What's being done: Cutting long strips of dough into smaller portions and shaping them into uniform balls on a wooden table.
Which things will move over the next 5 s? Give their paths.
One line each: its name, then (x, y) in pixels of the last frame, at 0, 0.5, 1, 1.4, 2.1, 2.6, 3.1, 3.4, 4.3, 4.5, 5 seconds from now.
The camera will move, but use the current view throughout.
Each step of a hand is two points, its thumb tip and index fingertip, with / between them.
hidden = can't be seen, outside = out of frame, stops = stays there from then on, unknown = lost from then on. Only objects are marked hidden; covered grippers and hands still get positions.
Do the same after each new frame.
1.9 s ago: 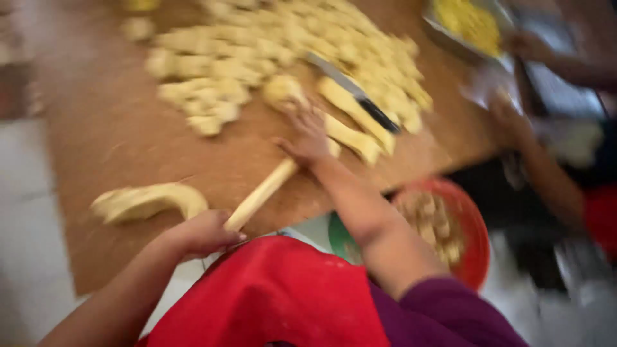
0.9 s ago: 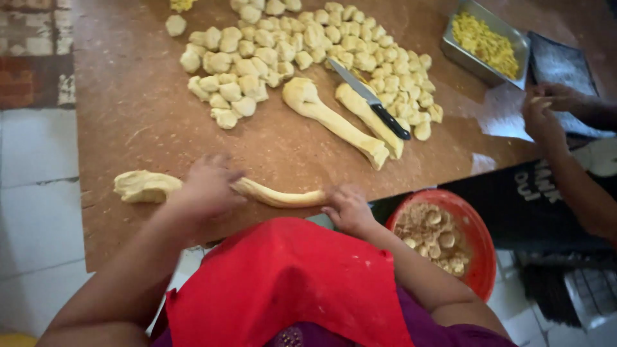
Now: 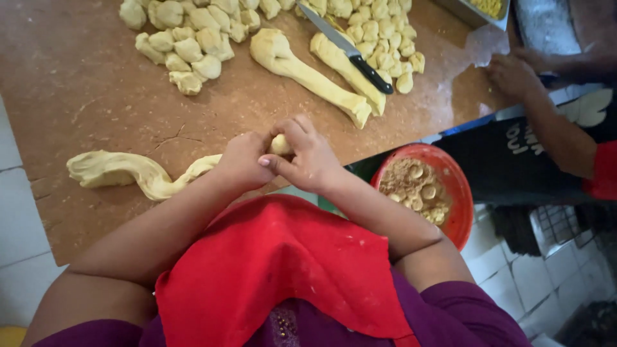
long dough strip: (174, 187) (173, 187) (154, 187) (150, 177) (169, 187) (159, 183) (145, 172) (157, 185) (165, 188) (145, 170) (153, 181)
left hand: (282, 153)/(287, 144) (283, 157)/(280, 151) (250, 174)/(256, 163) (237, 173)/(234, 126) (284, 163)/(281, 159) (264, 183)/(268, 175) (226, 173)/(207, 115) (263, 162)/(260, 159) (266, 192)/(270, 181) (222, 179)/(223, 168) (249, 172)/(227, 117)
right hand: (263, 158)/(272, 129) (257, 150)/(266, 129) (272, 146)/(275, 132) (271, 78)/(288, 25) (259, 149)/(268, 142) (248, 141)/(255, 120) (250, 97)/(268, 47) (260, 143)/(245, 133) (240, 136)/(254, 121) (263, 172)/(257, 148) (225, 165)/(234, 154)

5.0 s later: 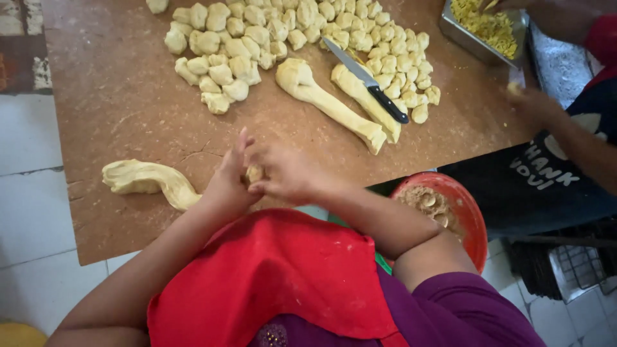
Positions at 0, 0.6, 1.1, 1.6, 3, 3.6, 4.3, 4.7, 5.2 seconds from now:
long dough strip: (178, 191) (182, 198) (180, 190) (170, 183) (172, 181) (180, 185) (184, 188) (155, 187) (165, 187)
left hand: (266, 188)/(251, 136) (279, 187)/(272, 185) (289, 211)/(292, 209) (246, 186)/(233, 135) (242, 200)/(251, 170) (255, 188)/(243, 183) (291, 197)/(279, 192) (222, 187)/(221, 179) (251, 186)/(241, 153)
right hand: (245, 180)/(254, 170) (263, 174)/(267, 158) (272, 162)/(283, 147) (257, 111)/(272, 77) (298, 163)/(292, 157) (262, 167)/(257, 164) (262, 143)/(265, 136) (294, 183)/(285, 176) (241, 177)/(234, 165)

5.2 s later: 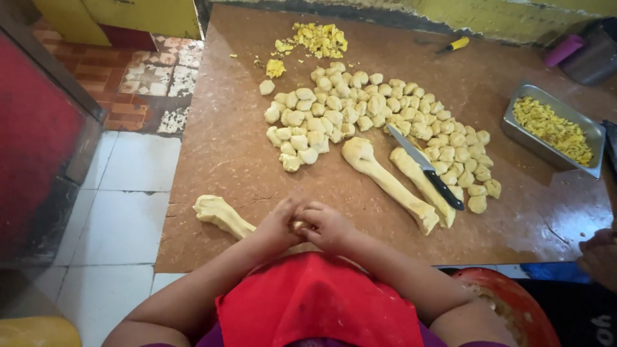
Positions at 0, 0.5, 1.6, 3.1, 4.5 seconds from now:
long dough strip: (236, 225) (251, 232) (235, 223) (231, 221) (257, 236)
left hand: (304, 240)/(302, 209) (318, 250)/(316, 247) (284, 235)/(300, 198) (292, 223)/(297, 211) (325, 243)/(318, 241)
right hand: (297, 230)/(294, 219) (304, 227)/(311, 224) (361, 186)/(385, 167) (331, 232)/(328, 215) (304, 240)/(310, 206)

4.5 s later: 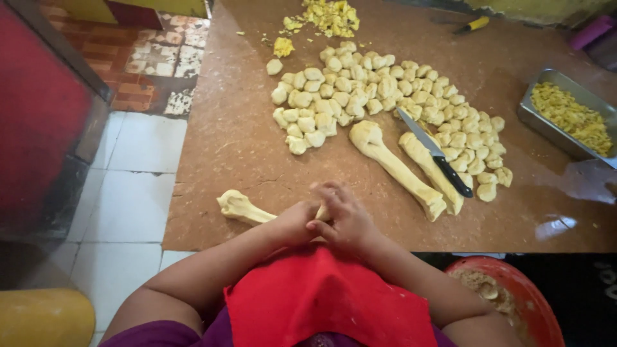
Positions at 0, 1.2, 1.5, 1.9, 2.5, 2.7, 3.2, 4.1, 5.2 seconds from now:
long dough strip: (262, 218) (250, 208) (258, 208) (274, 214) (273, 207) (319, 207) (285, 215) (334, 228) (306, 203)
left hand: (330, 227)/(323, 225) (283, 225)/(295, 208) (307, 219)/(310, 190) (322, 234)/(319, 227) (332, 226)/(334, 224) (329, 223)/(328, 223) (288, 225)/(291, 210) (324, 247)/(324, 246) (307, 217)/(305, 218)
right hand: (309, 223)/(316, 190) (532, 163)/(569, 149) (295, 225)/(295, 215) (327, 217)/(329, 201) (325, 187)/(329, 189) (327, 189)/(340, 176) (456, 182)/(474, 172) (327, 230)/(331, 225) (432, 228)/(449, 223)

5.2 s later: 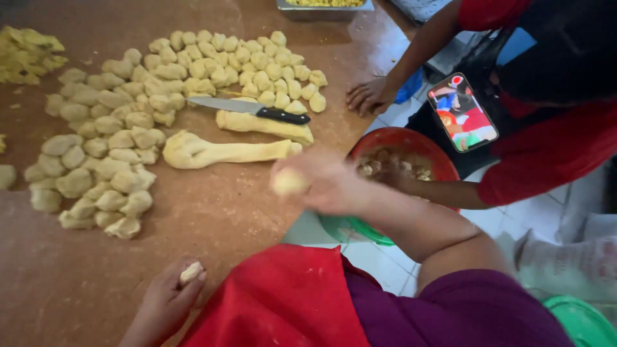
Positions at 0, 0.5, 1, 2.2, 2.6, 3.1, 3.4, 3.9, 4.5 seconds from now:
long dough strip: (190, 274) (218, 263) (244, 253) hidden (184, 271) (169, 257) (201, 282) (233, 234) (206, 239)
dough strip with a bulbous end: (231, 152) (231, 152) (231, 152) (246, 154) (226, 152) stops
left hand: (204, 283)/(203, 285) (222, 265)/(198, 234) (254, 266)/(252, 255) unknown
right hand: (292, 202)/(298, 187) (215, 265)/(202, 255) (236, 264)/(229, 242) (311, 175)/(304, 148) (252, 208)/(241, 190) (291, 247)/(279, 232) (292, 247)/(281, 234) (233, 216)/(230, 206) (185, 256)/(190, 244)

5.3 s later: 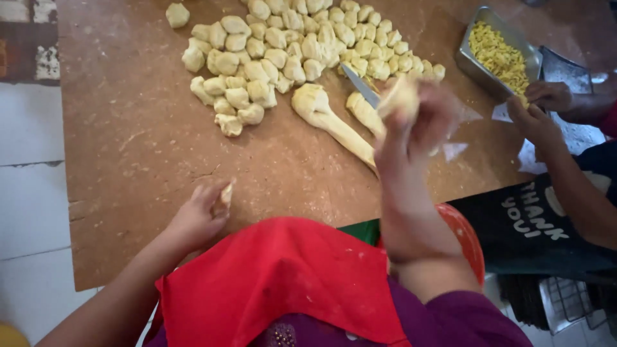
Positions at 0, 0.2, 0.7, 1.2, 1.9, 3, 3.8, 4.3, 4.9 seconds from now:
long dough strip: (227, 195) (245, 189) (286, 198) (279, 201) (237, 182) hidden hidden hidden hidden
dough strip with a bulbous end: (339, 130) (339, 130) (339, 130) (339, 130) (342, 129) (244, 184) (221, 189) (226, 189) (244, 186)
left hand: (229, 214)/(230, 187) (248, 207)/(238, 152) (292, 219)/(294, 210) (291, 213)/(294, 208) (257, 190)/(242, 184) (152, 169)/(160, 144) (289, 196)/(291, 191) (301, 201)/(303, 167) (320, 205)/(329, 169)
right hand: (390, 117)/(422, 91) (267, 115)/(280, 74) (271, 217)/(275, 186) (283, 175)/(293, 157) (358, 152)/(360, 139) (372, 200)/(375, 185) (303, 205)/(302, 187) (308, 205)/(308, 171) (314, 205)/(330, 173)

